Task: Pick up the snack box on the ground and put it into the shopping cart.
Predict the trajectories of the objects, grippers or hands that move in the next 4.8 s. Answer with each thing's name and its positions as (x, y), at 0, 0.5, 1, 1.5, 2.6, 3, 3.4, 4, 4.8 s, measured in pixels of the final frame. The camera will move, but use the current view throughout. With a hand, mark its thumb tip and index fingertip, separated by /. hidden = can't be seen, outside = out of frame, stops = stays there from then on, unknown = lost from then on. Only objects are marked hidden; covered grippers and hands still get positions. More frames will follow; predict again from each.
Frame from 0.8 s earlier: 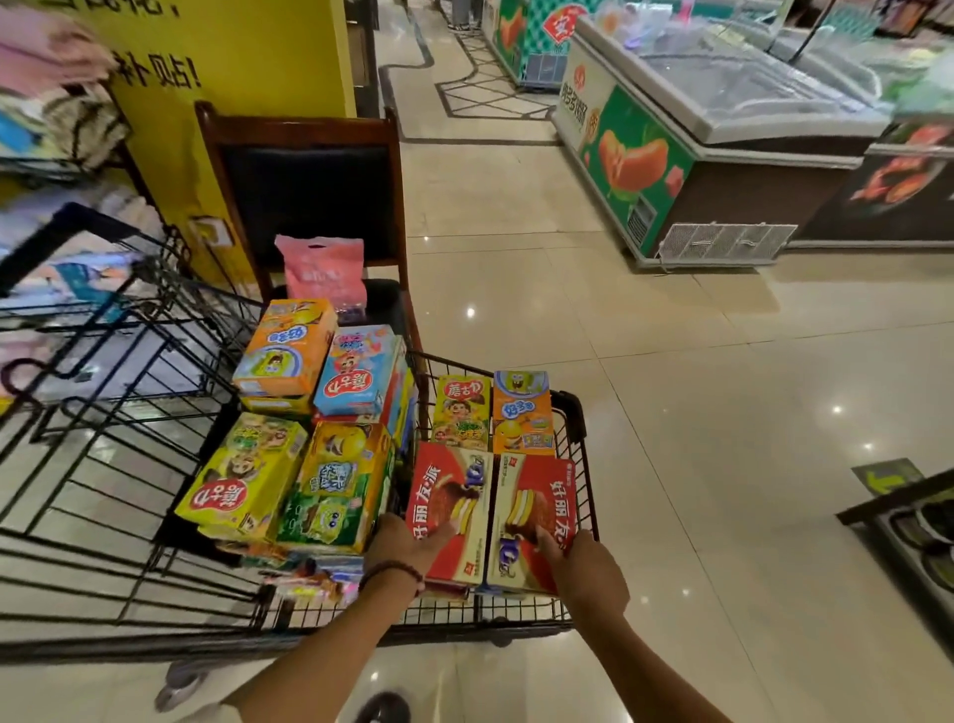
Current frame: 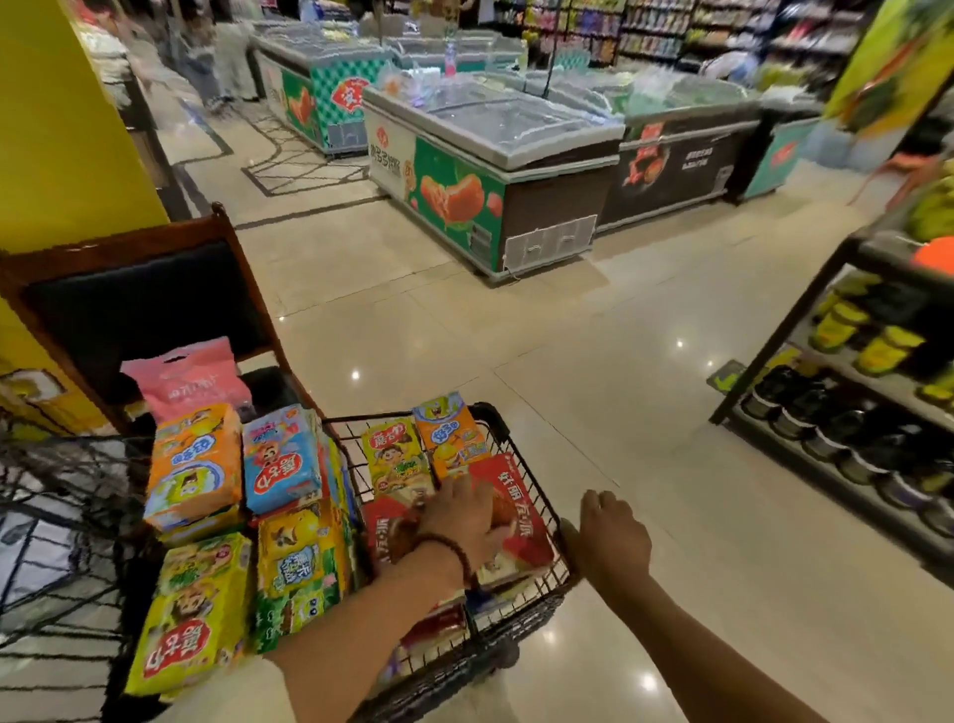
blue and pink snack box: hidden hidden outside hidden outside outside outside outside (861, 703)
left hand: (507, 519)/(483, 476) (722, 698)/(737, 627) outside outside outside outside outside outside outside/(846, 691)
right hand: (561, 509)/(583, 499) outside outside outside outside outside outside outside outside

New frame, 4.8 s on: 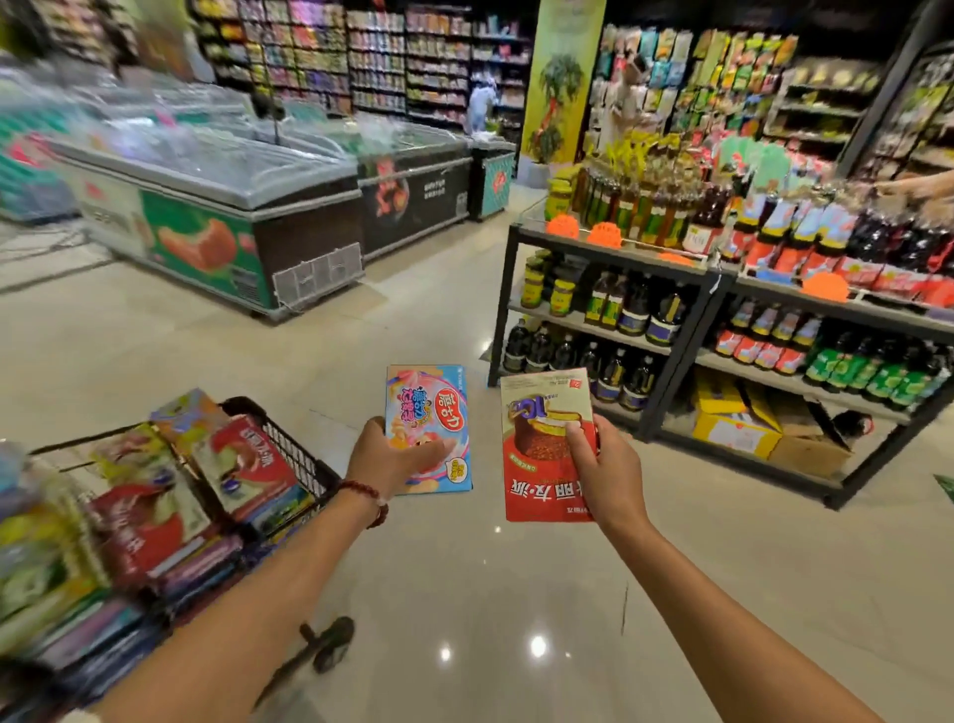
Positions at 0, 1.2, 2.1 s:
blue and pink snack box: (428, 429) (117, 423) (149, 473)
red and cream Choco Pie box: (549, 444) (207, 355) (195, 413)
left hand: (452, 446)/(424, 429) (128, 386)/(100, 417) (154, 441)/(108, 469)
right hand: (570, 418)/(570, 411) (210, 333)/(217, 340) (198, 391)/(216, 399)

